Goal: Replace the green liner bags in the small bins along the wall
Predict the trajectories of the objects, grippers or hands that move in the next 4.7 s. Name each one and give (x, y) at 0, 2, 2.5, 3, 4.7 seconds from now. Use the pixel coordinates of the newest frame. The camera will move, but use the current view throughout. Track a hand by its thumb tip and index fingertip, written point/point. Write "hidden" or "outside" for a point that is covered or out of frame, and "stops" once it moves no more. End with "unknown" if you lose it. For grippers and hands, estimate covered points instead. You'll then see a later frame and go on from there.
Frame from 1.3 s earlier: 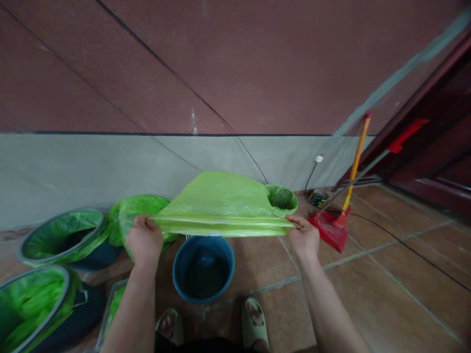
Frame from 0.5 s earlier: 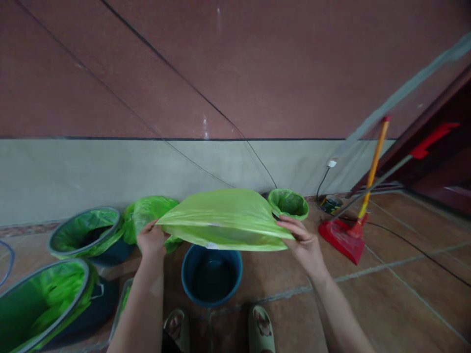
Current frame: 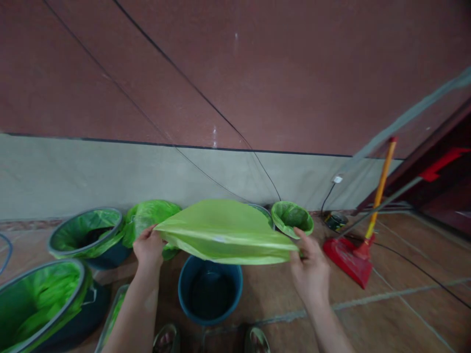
green plastic liner bag: (224, 231) hidden (210, 252) (210, 257) (189, 255)
right hand: (289, 254)/(285, 236) (238, 246)/(242, 240) (263, 226)/(232, 235) (253, 249)/(246, 240) (222, 302)/(215, 302)

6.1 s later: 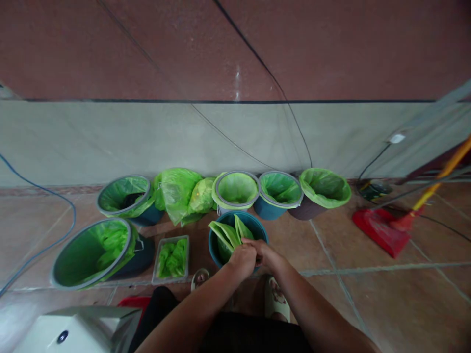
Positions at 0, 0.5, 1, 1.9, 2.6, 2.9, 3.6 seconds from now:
green plastic liner bag: (234, 236) (240, 242) (248, 245) (244, 243) stops
left hand: (253, 261)/(255, 260) (222, 228)/(227, 223) (236, 214)/(222, 202) (210, 230)/(215, 224) (205, 235)/(211, 225) (206, 234)/(212, 224) (220, 215)/(221, 217)
right hand: (240, 239)/(243, 249) (257, 247)/(259, 248) (268, 252)/(273, 237) (278, 234)/(277, 236) (257, 225)/(256, 231) (262, 225)/(261, 228) (255, 214)/(257, 220)

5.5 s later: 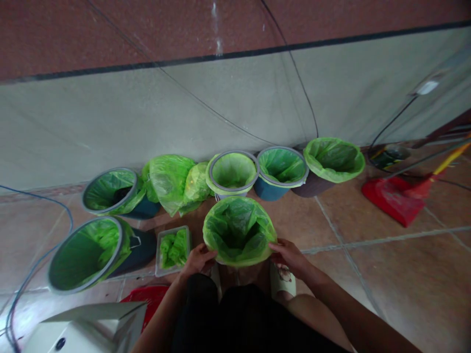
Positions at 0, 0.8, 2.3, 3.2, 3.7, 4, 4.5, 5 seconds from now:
green plastic liner bag: (239, 230) (239, 231) (240, 225) (239, 224) (230, 225) (227, 226) (227, 223) (238, 220)
small blue bin: (239, 235) (239, 235) (240, 229) (239, 228) (231, 229) (227, 230) (227, 227) (238, 224)
left hand: (217, 251)/(214, 250) (209, 261)/(208, 257) (223, 258)/(230, 257) (243, 262)/(242, 261) (217, 257)/(216, 260) (208, 254)/(216, 247) (230, 262)/(229, 264) unknown
right hand: (268, 243)/(268, 243) (273, 260)/(272, 263) (255, 258)/(247, 253) (257, 251)/(257, 254) (264, 255)/(258, 250) (255, 257)/(248, 255) (247, 254)/(247, 253) (243, 267)/(236, 252)

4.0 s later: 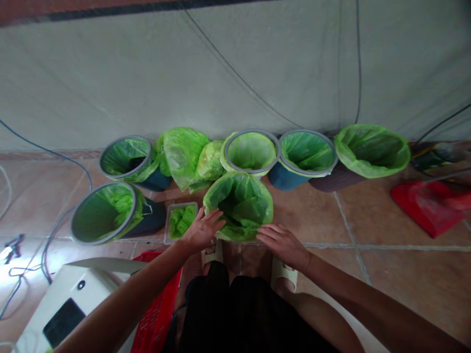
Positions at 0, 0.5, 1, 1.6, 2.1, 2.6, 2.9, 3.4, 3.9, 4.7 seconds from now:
green plastic liner bag: (238, 206) (238, 204) (250, 202) (250, 201) (249, 206) (250, 207) (249, 205) (239, 201) stops
small blue bin: (238, 210) (238, 208) (250, 205) (250, 205) (249, 210) (249, 211) (249, 209) (238, 205) (239, 204) (242, 206)
left hand: (216, 230)/(224, 225) (237, 241)/(236, 243) unknown
right hand: (264, 240)/(257, 237) (255, 237)/(255, 235) (250, 248)/(244, 232) (264, 235)/(262, 237) (275, 246)/(265, 239) (274, 237)/(269, 237) (268, 239)/(262, 236) (274, 239)/(265, 235) (257, 227)/(257, 229) (270, 223)/(263, 221)

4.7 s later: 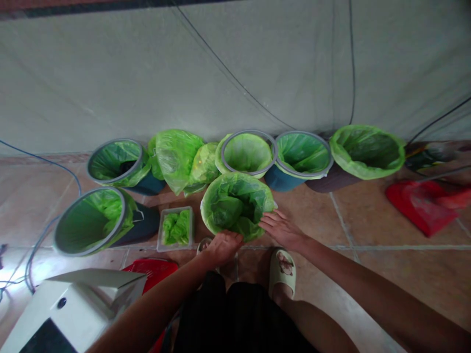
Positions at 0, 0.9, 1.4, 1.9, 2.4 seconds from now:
grey bin rim ring: (249, 152) (249, 174) (249, 187) (235, 206) (237, 208)
left hand: (242, 243)/(240, 244) (208, 213)/(206, 199) (211, 221)/(207, 207) (203, 217)/(205, 210) (208, 216)/(207, 211)

